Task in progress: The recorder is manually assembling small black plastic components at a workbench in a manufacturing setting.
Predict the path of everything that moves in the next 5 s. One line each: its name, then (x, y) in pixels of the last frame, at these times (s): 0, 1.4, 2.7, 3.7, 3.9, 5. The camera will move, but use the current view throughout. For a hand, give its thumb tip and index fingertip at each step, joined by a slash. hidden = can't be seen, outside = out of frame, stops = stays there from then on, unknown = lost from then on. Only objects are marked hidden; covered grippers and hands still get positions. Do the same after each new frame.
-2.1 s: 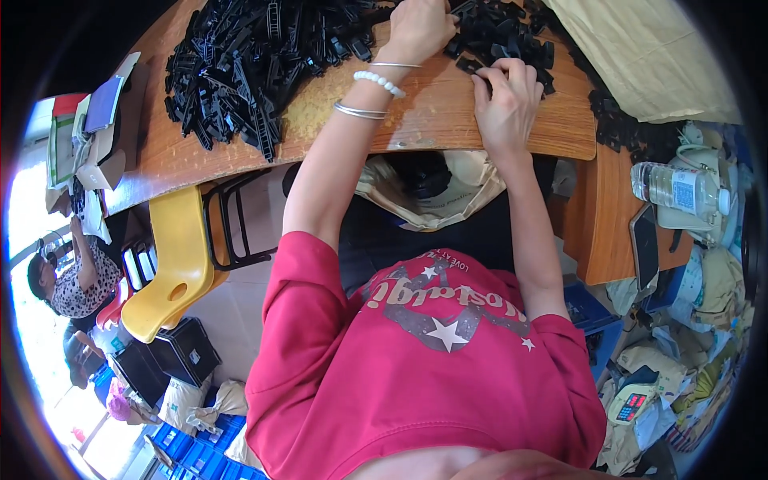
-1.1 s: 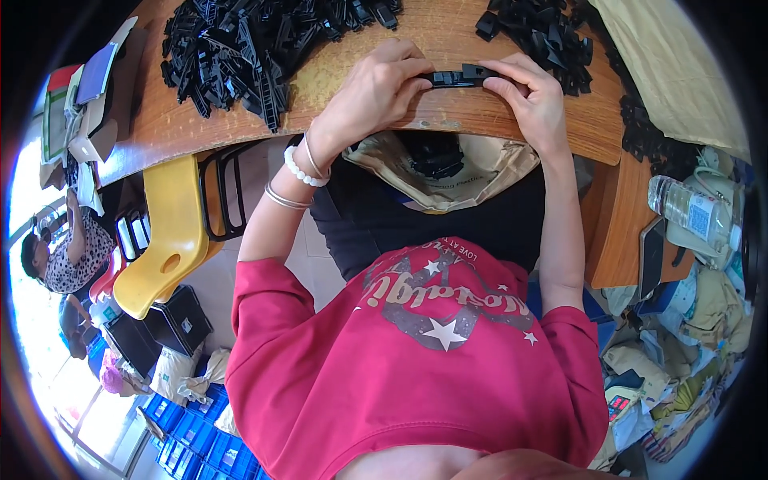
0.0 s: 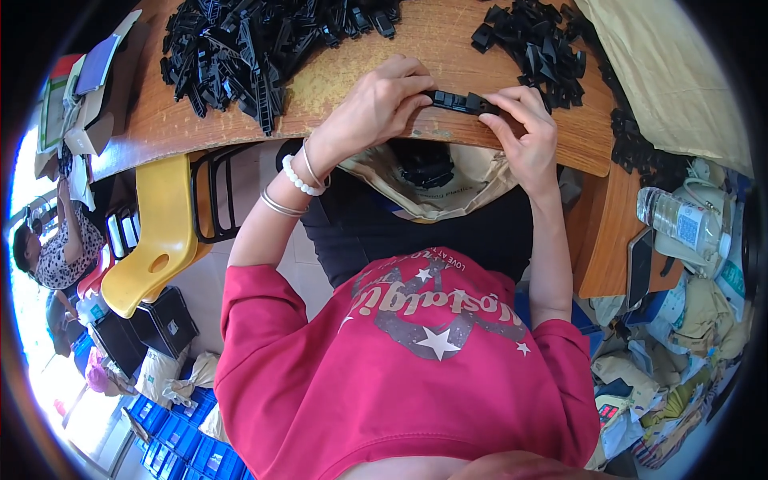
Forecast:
long black plastic clip body: hidden (404, 54) (415, 123) hidden hidden hidden
small black plastic cap: hidden (473, 71) (438, 121) hidden hidden hidden
long black plastic clip body: hidden hidden hidden (320, 68) (320, 68) (413, 96)
left hand: (426, 100)/(434, 86) (421, 77)/(420, 65) (418, 101)/(415, 81) (405, 96)/(404, 75) (401, 97)/(398, 82) (409, 98)/(408, 79)
right hand: (484, 118)/(487, 98) (480, 79)/(481, 60) (450, 112)/(446, 96) (453, 92)/(449, 72) (454, 92)/(450, 73) (487, 68)/(481, 63)

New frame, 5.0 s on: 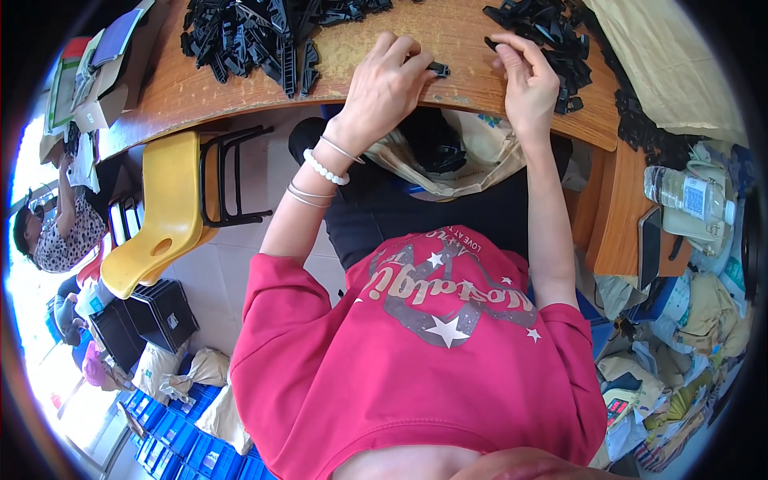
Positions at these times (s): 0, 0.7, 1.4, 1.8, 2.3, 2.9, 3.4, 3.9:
long black plastic clip body: (432, 68) (414, 69) hidden hidden hidden hidden hidden hidden
small black plastic cap: (493, 44) (434, 68) hidden hidden hidden hidden hidden hidden
long black plastic clip body: hidden hidden (399, 55) (437, 73) (437, 74) (431, 78) hidden hidden
small black plastic cap: hidden hidden hidden (489, 57) (478, 65) (447, 82) hidden hidden
long black plastic clip body: hidden hidden hidden (348, 60) (348, 60) (348, 60) (346, 64) (424, 73)
small black plastic cap: hidden hidden hidden hidden hidden hidden (487, 46) (439, 54)
left hand: (427, 73)/(427, 54) (415, 79)/(416, 63) (382, 68)/(389, 56) (425, 83)/(423, 66) (417, 75)/(418, 60) (421, 84)/(425, 66) (340, 65)/(343, 47) (414, 80)/(410, 63)
right hand: (500, 45)/(494, 42) (442, 77)/(439, 62) (526, 66)/(529, 58) (476, 61)/(494, 55) (483, 79)/(492, 62) (462, 89)/(462, 78) (505, 48)/(485, 32) (462, 64)/(458, 53)

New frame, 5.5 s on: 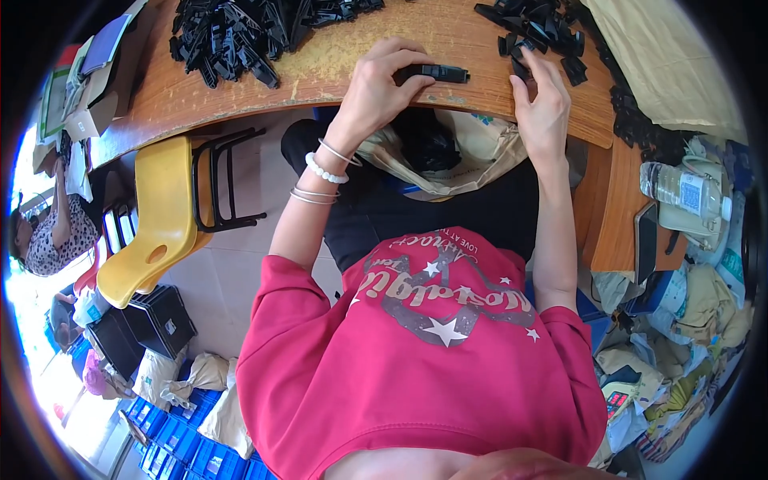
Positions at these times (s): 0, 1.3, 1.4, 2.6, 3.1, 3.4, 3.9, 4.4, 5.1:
small black plastic cap: (521, 67) (468, 79) (467, 79) hidden hidden hidden hidden hidden hidden
small black plastic cap: hidden hidden hidden (524, 54) (491, 66) (466, 73) hidden hidden hidden
small black plastic cap: hidden hidden hidden hidden (508, 43) (508, 43) (508, 43) (499, 47) (502, 60)
left hand: (427, 75)/(427, 57) (425, 81)/(429, 64) (424, 81)/(429, 64) (417, 72)/(411, 55) (421, 75)/(420, 59) (420, 77)/(420, 59) (432, 84)/(428, 59) outside (441, 62)/(441, 46)
right hand: (515, 75)/(519, 57) (474, 89)/(475, 70) (473, 89)/(473, 70) (522, 62)/(525, 57) (485, 74)/(490, 56) (475, 86)/(478, 70) (469, 96)/(465, 87) (483, 66)/(482, 47) (509, 73)/(503, 51)

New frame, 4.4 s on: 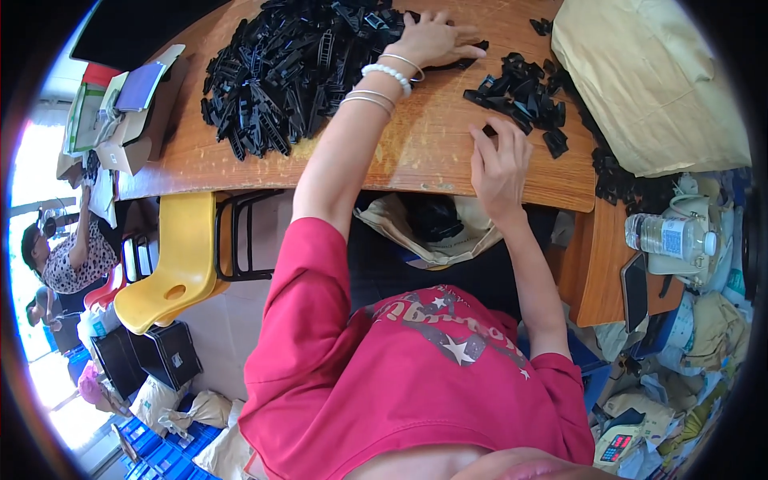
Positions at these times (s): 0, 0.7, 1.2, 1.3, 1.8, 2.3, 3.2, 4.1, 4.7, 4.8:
long black plastic clip body: hidden (440, 121) (456, 161) (458, 161) (445, 161) hidden hidden hidden hidden hidden
small black plastic cap: (490, 130) (493, 141) (508, 154) (491, 158) (465, 166) hidden hidden hidden hidden hidden
long black plastic clip body: hidden hidden (405, 104) (405, 104) (405, 104) (412, 122) (458, 157) hidden hidden hidden
small black plastic cap: hidden (474, 133) (474, 133) (474, 133) (474, 133) (477, 131) (484, 163) hidden hidden hidden
small black plastic cap: hidden hidden hidden hidden hidden hidden hidden (495, 112) (470, 140) (471, 143)
left hand: (478, 55)/(466, 26) (440, 144)/(441, 130) (439, 159)/(447, 141) (444, 162)/(448, 146) (448, 169)/(453, 154) (418, 138)/(409, 117) (442, 156)/(448, 140) (438, 130)/(424, 120) (429, 152)/(431, 137) (429, 153)/(432, 137)
right hand: (478, 145)/(476, 128) (501, 150)/(495, 130) (504, 159)/(509, 147) (494, 169)/(497, 154) (472, 175)/(472, 157) (469, 138)/(476, 121) (486, 173)/(493, 160) (487, 105)/(495, 99) (474, 153)/(470, 137) (474, 155)/(472, 136)

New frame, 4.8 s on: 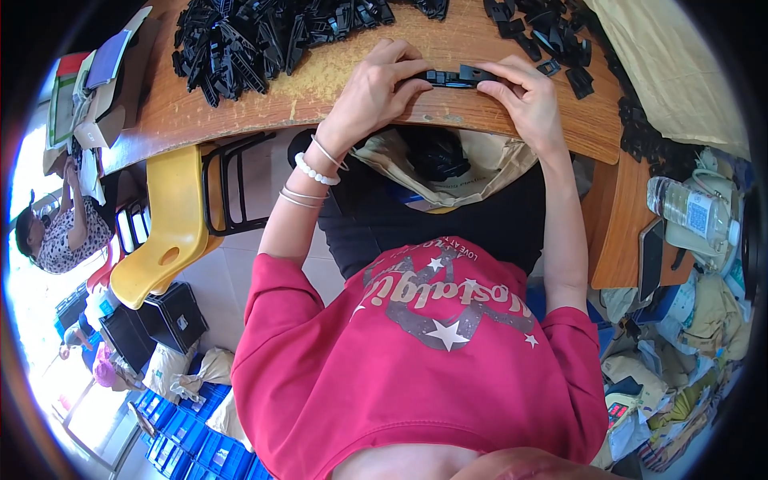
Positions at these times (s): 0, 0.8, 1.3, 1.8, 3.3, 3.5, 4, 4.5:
cream woven sack: (444, 180) (444, 180) (444, 180) (444, 180) (467, 207) (478, 284) (450, 251) (620, 285)
long black plastic clip body: hidden hidden (429, 23) (450, 85) hidden hidden hidden hidden
small black plastic cap: hidden hidden (527, 64) (504, 70) hidden hidden hidden hidden
left hand: (425, 85)/(428, 67) (439, 8)/outside (455, 53)/(454, 28) (435, 89)/(432, 73) (396, 241)/(393, 239) (373, 327)/(389, 320) (482, 461)/(436, 464) (584, 265)/(646, 218)
right hand: (478, 87)/(476, 66) (518, 74)/(515, 61) (522, 71)/(530, 56) (508, 80)/(500, 61) (509, 237)/(523, 234) (543, 337)/(573, 314) (447, 279)/(450, 261) (688, 387)/(695, 374)

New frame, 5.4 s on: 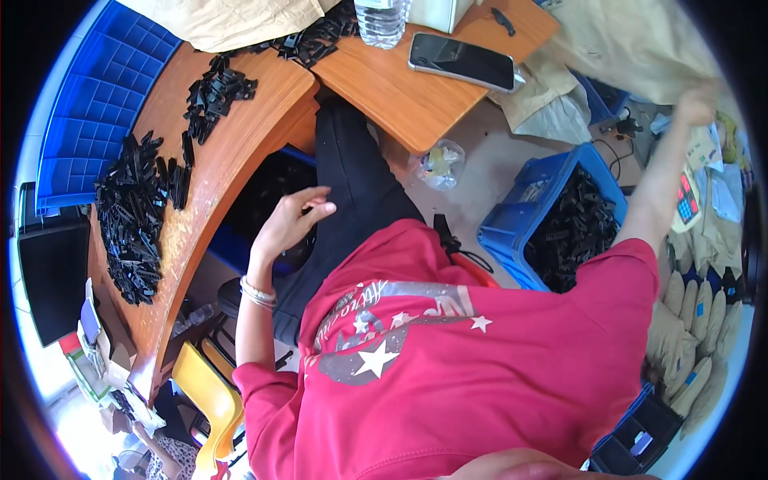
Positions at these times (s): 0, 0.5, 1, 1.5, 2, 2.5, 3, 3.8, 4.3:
cream woven sack: (624, 48) outside (579, 22) outside stops
long black plastic clip body: hidden hidden (185, 189) (195, 182) (195, 197) (212, 188) (210, 192) hidden hidden
small black plastic cap: hidden hidden hidden hidden (235, 117) (221, 143) (226, 170) hidden hidden
long black plastic clip body: hidden hidden (171, 185) (171, 185) (171, 185) (171, 185) (171, 185) (177, 191) (194, 197)
small black plastic cap: hidden hidden hidden (209, 137) (209, 137) (209, 137) (209, 137) (209, 144) (215, 159)
left hand: (333, 208)/(325, 192) (344, 212)/(334, 201) (242, 212)/(239, 208) (203, 197)/(190, 193) (210, 207)/(196, 185) (216, 198)/(204, 190) (216, 201)/(206, 194) (200, 199)/(192, 191) (213, 204)/(202, 196)
right hand: (648, 67)/(654, 82) (561, 19)/(558, 15) (613, 3)/(639, 16) (246, 81)/(234, 83) (245, 111)/(233, 108) (223, 146)/(212, 138) (232, 174)/(223, 166) (220, 143)/(211, 134) (225, 159)/(218, 150)

